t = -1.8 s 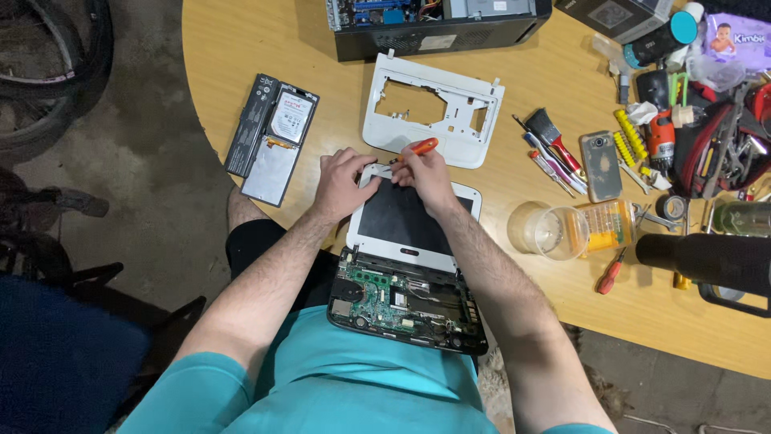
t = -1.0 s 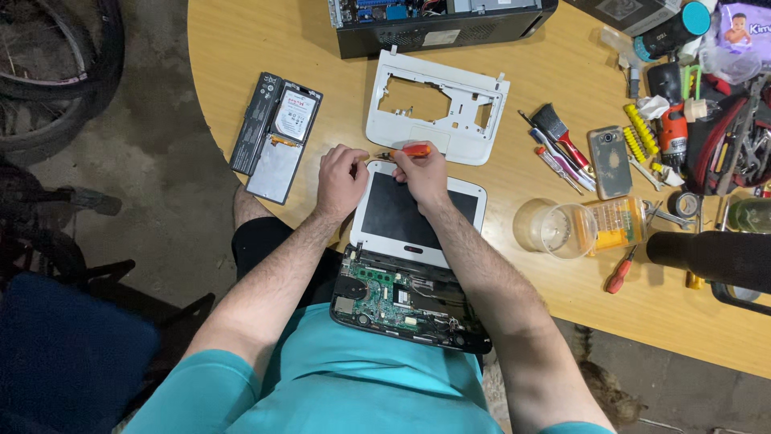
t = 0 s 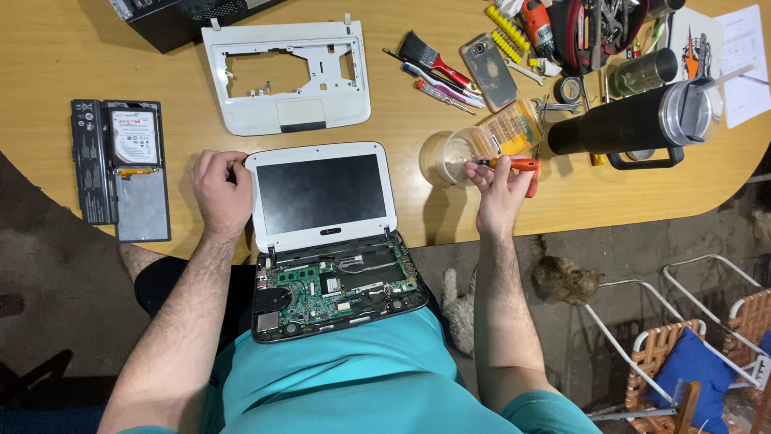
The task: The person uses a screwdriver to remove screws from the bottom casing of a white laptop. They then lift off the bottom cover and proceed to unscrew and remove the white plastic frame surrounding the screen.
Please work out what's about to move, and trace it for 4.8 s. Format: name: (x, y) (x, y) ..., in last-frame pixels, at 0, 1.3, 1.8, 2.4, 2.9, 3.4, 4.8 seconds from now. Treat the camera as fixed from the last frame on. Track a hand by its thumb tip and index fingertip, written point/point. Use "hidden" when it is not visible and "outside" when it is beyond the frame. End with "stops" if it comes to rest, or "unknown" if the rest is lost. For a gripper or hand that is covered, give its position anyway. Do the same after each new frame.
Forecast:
orange-handled screwdriver: (512, 164) (413, 168) (423, 144) (409, 138) hidden hidden hidden
left hand: (237, 166)/(242, 159) (361, 150)/(368, 139) (370, 153)/(379, 147) (372, 154)/(380, 137) (383, 141)/(387, 143) (388, 152)/(381, 150) (390, 151)/(384, 148)
right hand: (508, 158)/(509, 158) (406, 164)/(407, 163) (411, 144)/(415, 142) (398, 137)/(405, 134) (381, 136)/(384, 129) (389, 134)/(391, 138) (389, 144)/(386, 137)

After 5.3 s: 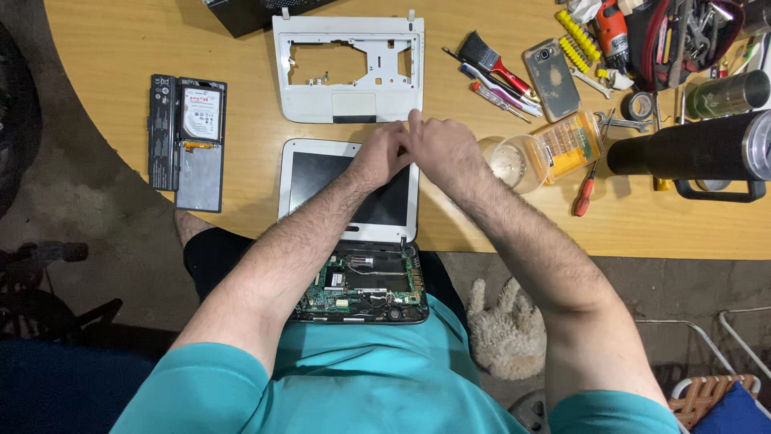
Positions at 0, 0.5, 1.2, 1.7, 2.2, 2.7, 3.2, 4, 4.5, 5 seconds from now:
orange-handled screwdriver: hidden hidden hidden hidden hidden hidden (429, 147) (528, 181) (546, 175) (502, 182)
right hand: (410, 136)/(416, 137) (421, 150)/(412, 136) (418, 150)/(411, 141) (403, 150)/(414, 136) (417, 152)/(408, 142) (420, 150)/(413, 138) (430, 153)/(432, 142) (522, 189)/(534, 186) (541, 177)/(538, 173) (540, 181)/(529, 181)

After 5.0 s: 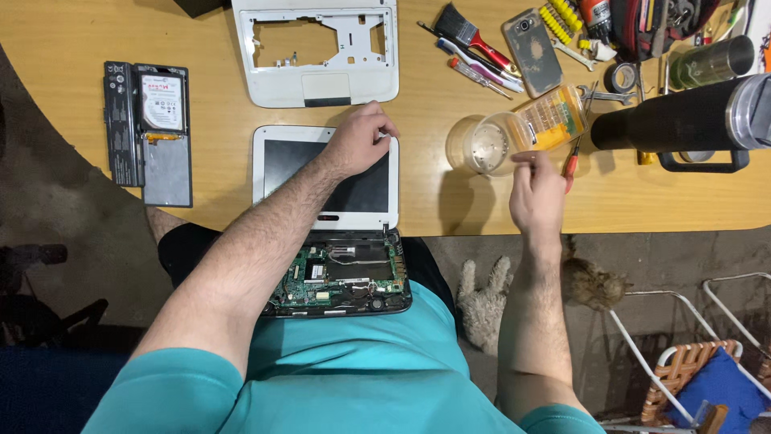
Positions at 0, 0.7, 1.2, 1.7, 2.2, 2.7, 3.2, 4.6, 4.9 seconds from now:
orange-handled screwdriver: (483, 165) (425, 177) (428, 158) (434, 170) (442, 182) (425, 217) (413, 232) (387, 225) (408, 214)
left hand: (387, 140)/(392, 136) (388, 145)/(392, 136) (387, 146)/(391, 134) (319, 145)/(326, 122) (249, 209)/(248, 185) (257, 230)/(251, 183) (259, 235)/(251, 184) (265, 238)/(256, 186) (255, 224)/(246, 178)
right hand: (522, 163)/(511, 163) (422, 185)/(422, 169) (414, 160)/(430, 145) (420, 171)/(440, 159) (435, 173)/(443, 178) (407, 213)/(424, 212) (387, 235)/(397, 230) (394, 229)/(392, 223) (414, 220)/(412, 214)

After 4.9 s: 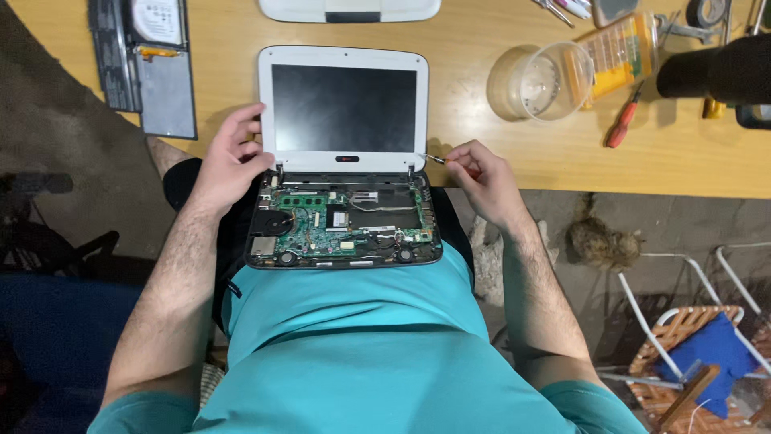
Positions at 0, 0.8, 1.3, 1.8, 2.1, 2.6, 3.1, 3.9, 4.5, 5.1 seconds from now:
orange-handled screwdriver: (441, 160) (439, 163) (437, 158) (461, 158) (485, 143) (472, 76) (465, 77) (453, 114) (446, 142) (449, 164)
left hand: (271, 162)/(260, 107) (260, 130)/(254, 94) (260, 129)/(254, 94) (262, 127)/(254, 90) (272, 101)/(270, 63) (419, 88)/(421, 51) (411, 81)/(420, 52) stops
right hand: (447, 167)/(445, 160) (426, 166)/(421, 159) (422, 162)/(418, 158) (442, 157)/(448, 148) (461, 146)/(470, 138) (448, 76)/(460, 69) (442, 72)/(454, 68) (434, 102)/(446, 105) (429, 130)/(441, 133) (430, 156)/(442, 156)

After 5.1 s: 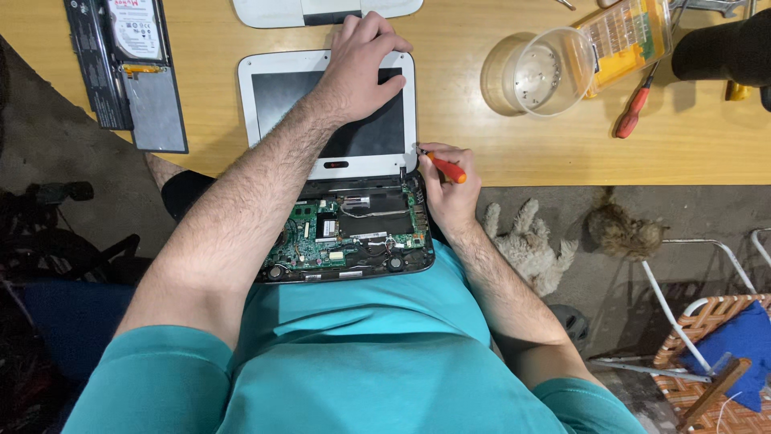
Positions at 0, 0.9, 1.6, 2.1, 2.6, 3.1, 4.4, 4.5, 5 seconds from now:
orange-handled screwdriver: (445, 165) (443, 137) (427, 145) (430, 145) (430, 142) (427, 138) (431, 121) (426, 139) (456, 107)
right hand: (425, 157)/(437, 158) (422, 130)/(431, 128) (412, 128)/(423, 133) (413, 128)/(425, 133) (414, 127)/(428, 132) (410, 121)/(421, 124) (413, 113)/(424, 116) (410, 121)/(422, 126) (435, 99)/(449, 102)

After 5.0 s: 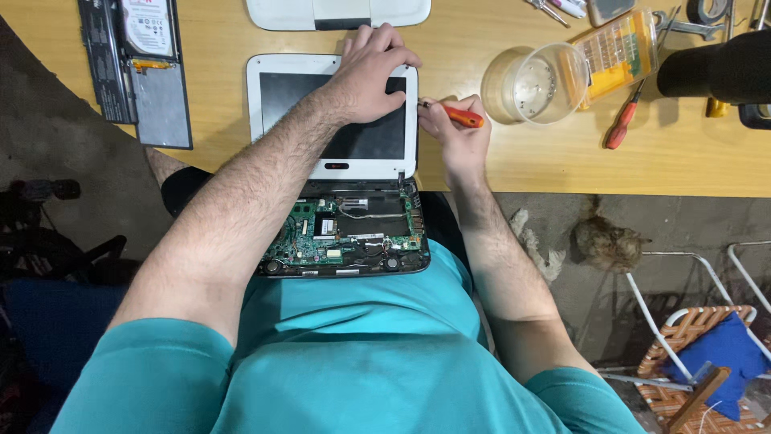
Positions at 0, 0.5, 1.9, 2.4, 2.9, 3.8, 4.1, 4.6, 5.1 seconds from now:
orange-handled screwdriver: (455, 115) (436, 122) hidden hidden hidden hidden hidden hidden hidden
left hand: (402, 95)/(417, 66) (396, 80)/(413, 64) (401, 97)/(422, 71) (406, 115)/(401, 81) (394, 105)/(405, 94) (394, 113)/(412, 97) (392, 112)/(416, 104) (394, 113)/(412, 100) (394, 106)/(409, 94)
right hand: (436, 106)/(448, 110) (437, 128)/(426, 105) (428, 111)/(418, 105) (425, 107)/(419, 105) (428, 108)/(420, 101) (439, 76)/(438, 90) (422, 85)/(427, 84) (434, 73)/(446, 88) (428, 93)/(425, 93)

